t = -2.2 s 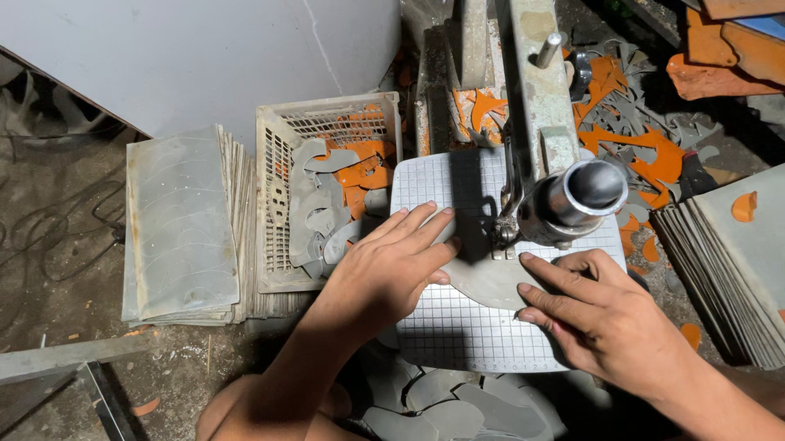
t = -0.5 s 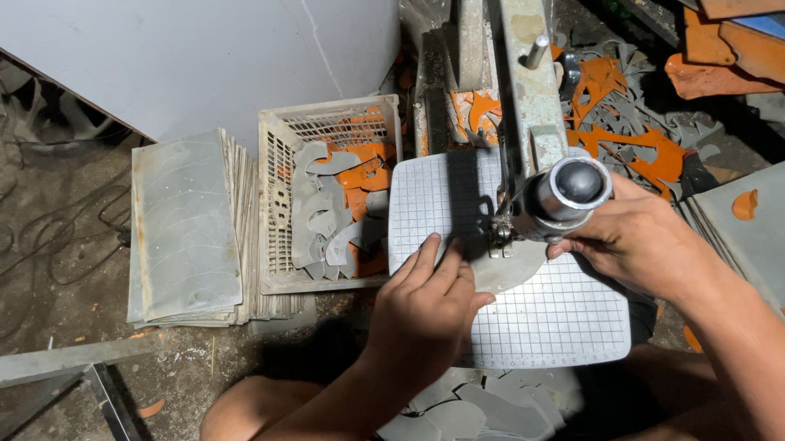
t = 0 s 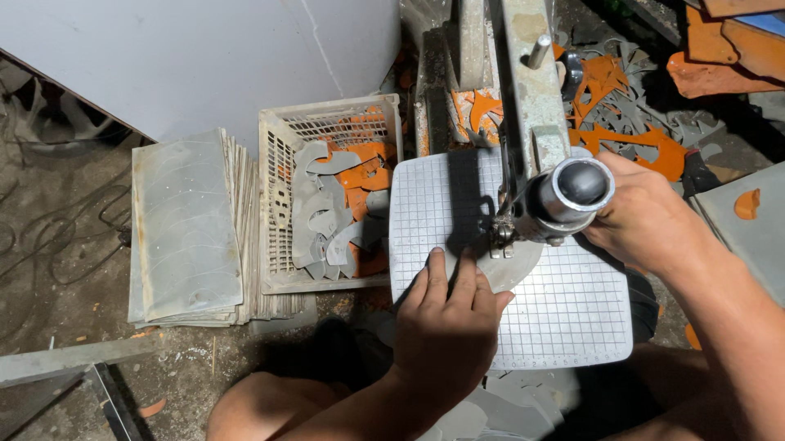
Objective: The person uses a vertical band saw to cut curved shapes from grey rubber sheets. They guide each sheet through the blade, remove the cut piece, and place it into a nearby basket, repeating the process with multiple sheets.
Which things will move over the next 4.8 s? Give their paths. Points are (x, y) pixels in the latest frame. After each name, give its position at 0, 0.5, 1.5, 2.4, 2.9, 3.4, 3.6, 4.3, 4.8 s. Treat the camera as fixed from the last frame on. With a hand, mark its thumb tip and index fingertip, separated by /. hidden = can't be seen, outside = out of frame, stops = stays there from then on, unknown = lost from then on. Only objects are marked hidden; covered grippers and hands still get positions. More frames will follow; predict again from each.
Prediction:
curved grey rubber piece: (508, 263) (495, 270) (497, 251) (490, 236) (488, 235) (476, 236) (475, 234) (469, 226) (462, 220)
left hand: (512, 307)/(479, 275) (442, 328)/(472, 291) (501, 338)/(493, 291) (536, 325)/(508, 278) (509, 332)/(481, 261) (473, 319)/(478, 265) (468, 314)/(478, 262) (476, 310)/(482, 257) (503, 317)/(481, 250)
right hand: (573, 221)/(560, 201) (521, 305)/(532, 271) (526, 267)/(529, 250) (537, 244)/(524, 226) (515, 313)/(530, 285) (508, 309)/(529, 281) (511, 306)/(529, 278) (524, 292)/(531, 264) (530, 279)/(532, 252)

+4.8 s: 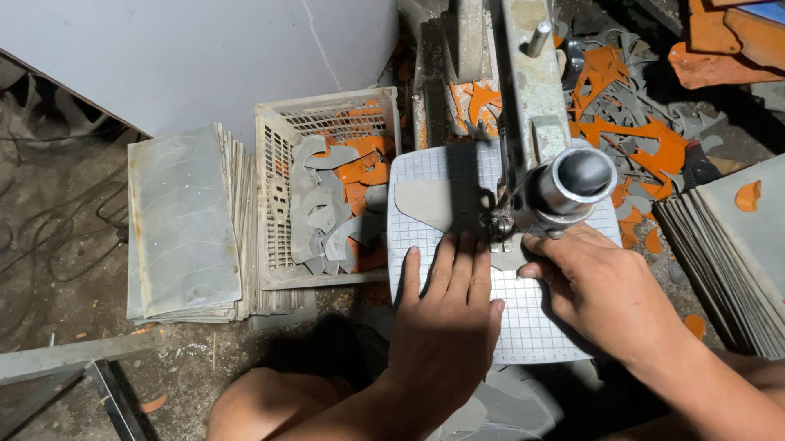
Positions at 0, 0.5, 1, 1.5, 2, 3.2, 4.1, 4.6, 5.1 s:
curved grey rubber piece: (461, 214) (455, 212) (450, 205) (449, 198) (428, 136) hidden hidden hidden hidden
curved grey rubber piece: hidden hidden hidden hidden hidden hidden (731, 288) (715, 361) (568, 307)
left hand: (502, 312)/(480, 244) (506, 306)/(482, 245) (499, 290)/(477, 239) (490, 276)/(475, 230) (471, 272)/(460, 254) (404, 169)/(402, 149) (413, 232)/(410, 206) (483, 347)/(486, 327) (481, 343)/(477, 326)
right hand: (530, 272)/(532, 246) (533, 260)/(531, 234) (535, 248)/(533, 233) (544, 245)/(529, 226) (511, 181)/(512, 144) (552, 319)/(553, 307) (732, 319)/(737, 281) (771, 317)/(743, 289) (665, 289)/(638, 256)

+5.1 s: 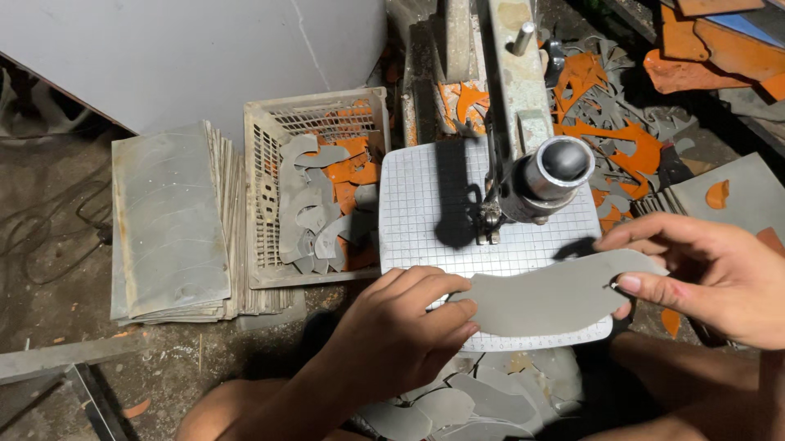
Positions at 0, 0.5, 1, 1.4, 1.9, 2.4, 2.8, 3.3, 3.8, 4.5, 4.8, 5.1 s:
curved grey rubber piece: (552, 298) (522, 265) (509, 266) (504, 263) (505, 262) (503, 261) (502, 259) (501, 258) (498, 254) stops
left hand: (470, 331)/(466, 316) (476, 326)/(472, 295) (466, 320)/(458, 280) (470, 311)/(457, 274) (476, 310)/(461, 278) (474, 307)/(461, 273) (464, 292)/(457, 262) (447, 273)/(448, 249) (443, 267)/(446, 242) (434, 238)/(437, 216) (436, 221)/(431, 198) (437, 257)/(436, 240)
right hand: (641, 280)/(617, 249) (505, 357)/(493, 320) (553, 301)/(543, 252) (548, 282)/(546, 238) (546, 276)/(540, 234) (548, 274)/(542, 232) (548, 280)/(549, 240) (545, 284)/(543, 245) (534, 285)/(544, 249) (509, 287)/(537, 262) (496, 285)/(539, 263) (506, 299)/(539, 255)

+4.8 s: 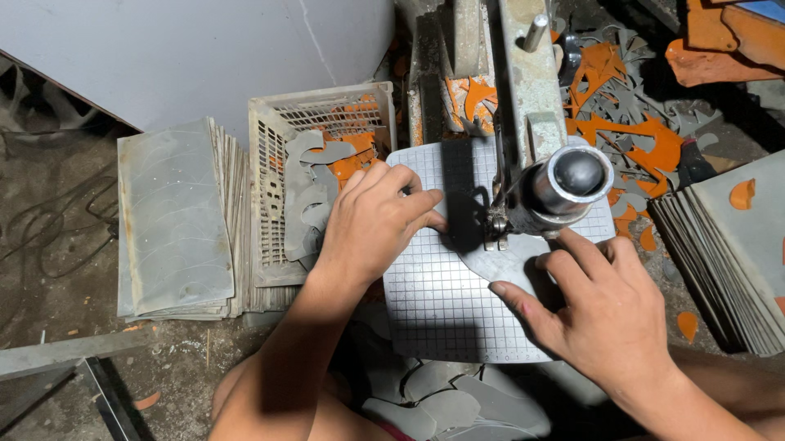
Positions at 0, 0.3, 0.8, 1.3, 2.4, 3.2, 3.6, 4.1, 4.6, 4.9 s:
curved grey rubber piece: (503, 256) (500, 260) (500, 261) (499, 258) (495, 241) (504, 235) (505, 231) (501, 223) (496, 214) (493, 205)
left hand: (441, 224)/(437, 200) (442, 261)/(442, 243) (487, 315)/(454, 251) (475, 295)/(458, 241) (461, 242)/(469, 201) (481, 260)/(460, 254) (519, 301)/(474, 253) (507, 298)/(479, 245) (498, 284)/(478, 229) (489, 278)/(475, 231)
right hand: (504, 292)/(550, 270) (514, 306)/(549, 261) (563, 320)/(552, 286) (547, 319)/(542, 285) (493, 314)/(512, 283) (530, 302)/(531, 251) (528, 300)/(529, 243) (518, 290)/(525, 238) (509, 281)/(527, 236) (504, 278)/(528, 236)

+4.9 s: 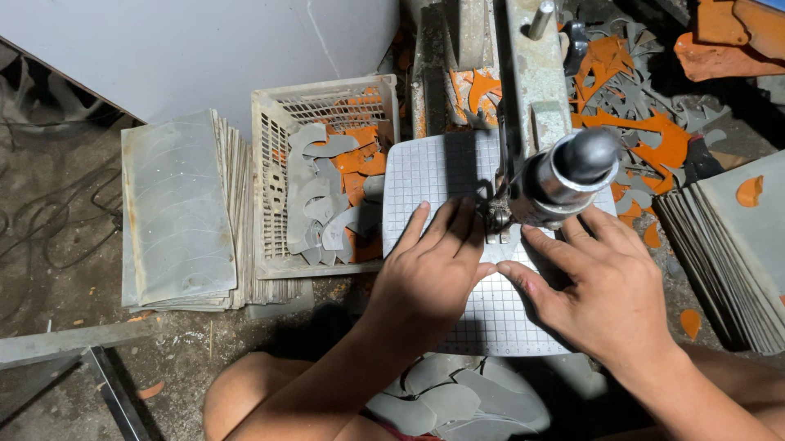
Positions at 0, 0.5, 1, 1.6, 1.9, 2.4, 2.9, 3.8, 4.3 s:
curved grey rubber piece: (495, 198) (491, 186) (489, 179) (489, 174) (484, 155) (440, 150) (408, 158) (354, 170) (354, 170)
curved grey rubber piece: hidden hidden hidden hidden hidden hidden hidden (724, 212) (490, 297)
left hand: (491, 272)/(478, 225) (477, 255)/(477, 217) (467, 238)/(478, 204) (451, 227)/(481, 190) (441, 205)/(477, 170) (434, 184)/(426, 157) (333, 214)/(315, 202) (354, 206)/(336, 198) (457, 346)/(440, 305)
right hand: (506, 272)/(531, 231) (519, 263)/(532, 229) (525, 255)/(538, 227) (525, 251)/(538, 229) (521, 247)/(537, 236) (532, 251)/(534, 222) (632, 276)/(634, 264) (709, 227)/(718, 199) (507, 369)/(489, 318)

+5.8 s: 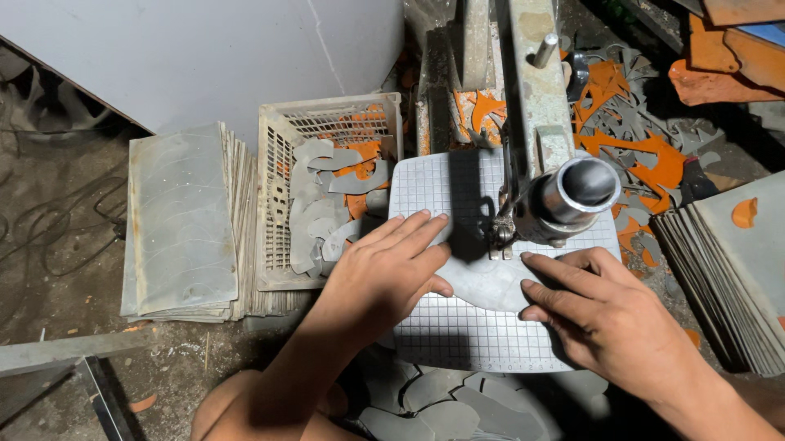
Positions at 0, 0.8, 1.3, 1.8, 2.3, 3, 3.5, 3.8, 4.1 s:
curved grey rubber piece: (488, 278) (501, 272) (505, 269) (509, 267) (507, 268) (491, 276) (495, 267) (493, 259) (491, 256)
left hand: (451, 293)/(435, 259) (471, 298)/(454, 269) (490, 306)/(463, 287) (506, 304)/(475, 300) (496, 339)/(483, 282) (450, 323)/(446, 292) (481, 333)/(463, 314) (501, 330)/(474, 318) (516, 333)/(483, 316)
right hand: (533, 320)/(527, 284) (567, 291)/(562, 271) (562, 265)/(559, 245) (572, 232)/(579, 208) (569, 235)/(583, 224) (520, 297)/(532, 264) (520, 292)/(536, 252) (523, 278)/(533, 250) (527, 270)/(533, 250)

